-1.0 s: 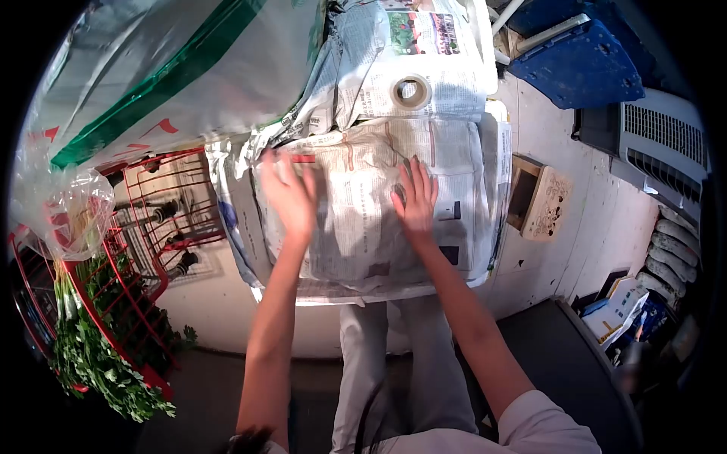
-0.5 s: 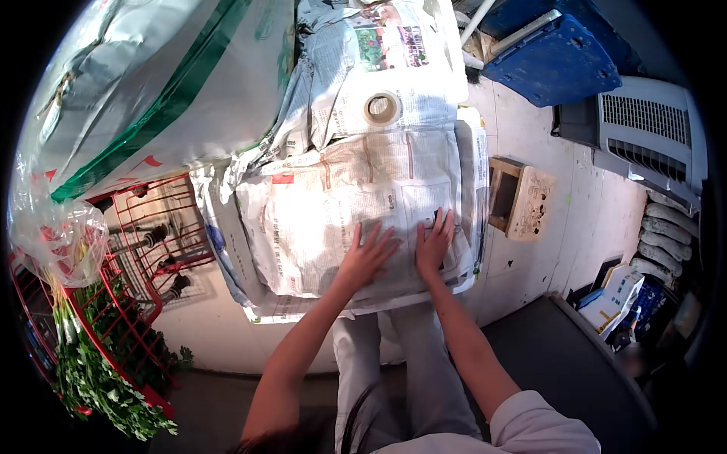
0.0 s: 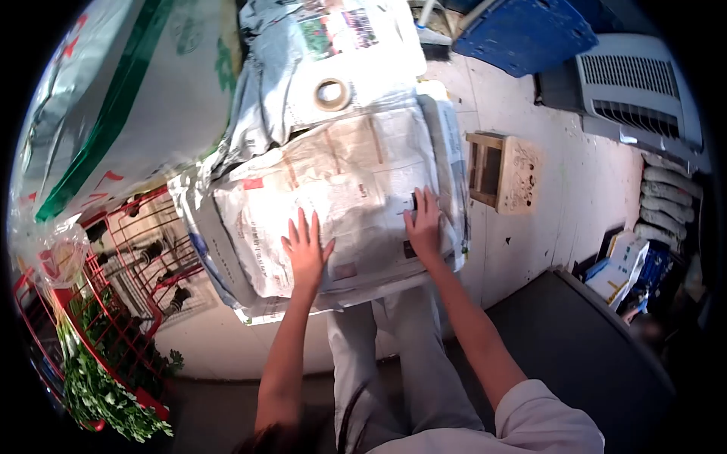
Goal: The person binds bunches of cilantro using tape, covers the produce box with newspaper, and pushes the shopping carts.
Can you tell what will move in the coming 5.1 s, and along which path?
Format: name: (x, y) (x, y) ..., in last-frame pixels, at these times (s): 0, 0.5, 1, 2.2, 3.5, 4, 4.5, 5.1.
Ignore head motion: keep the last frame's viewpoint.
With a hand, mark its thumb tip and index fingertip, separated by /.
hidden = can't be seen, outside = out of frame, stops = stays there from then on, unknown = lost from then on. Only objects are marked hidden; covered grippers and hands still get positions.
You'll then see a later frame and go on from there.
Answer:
small wooden stool: (507, 174) (518, 175) (514, 172) (482, 139) stops
left hand: (333, 243)/(314, 214) (480, 240)/(484, 223) (510, 172)/(496, 173) (430, 249)/(440, 204) outside outside outside outside
right hand: (410, 211)/(419, 190) (531, 203)/(541, 204) (534, 172)/(529, 175) (399, 157)/(401, 121) (444, 407)/(445, 391) (340, 453)/(344, 440) outside outside

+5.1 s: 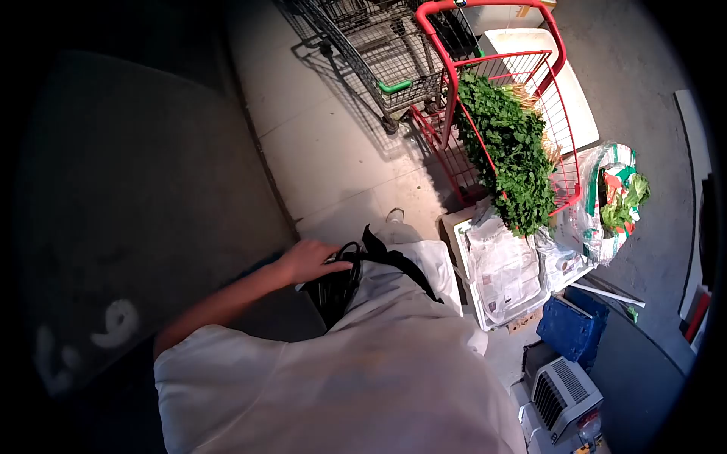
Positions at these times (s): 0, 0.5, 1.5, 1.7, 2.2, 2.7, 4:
red shopping cart: (500, 119) (500, 119) (500, 119) (500, 119) (502, 115) (497, 122) (443, 170)
metal shopping cart with green corners: (381, 51) (381, 51) (381, 51) (381, 51) outside outside outside
left hand: (348, 265)/(336, 255) (340, 263)/(329, 255) (364, 103)/(359, 80) (358, 79)/(366, 49) (350, 51)/(344, 51) (346, 38)/(344, 34) (347, 36)/(348, 30)
right hand: (471, 335)/(466, 334) (464, 341)/(458, 339) (492, 170)/(491, 169) (442, 92)/(475, 81) (431, 55)/(443, 55) (402, 68)/(425, 64) (338, 165)/(337, 170)

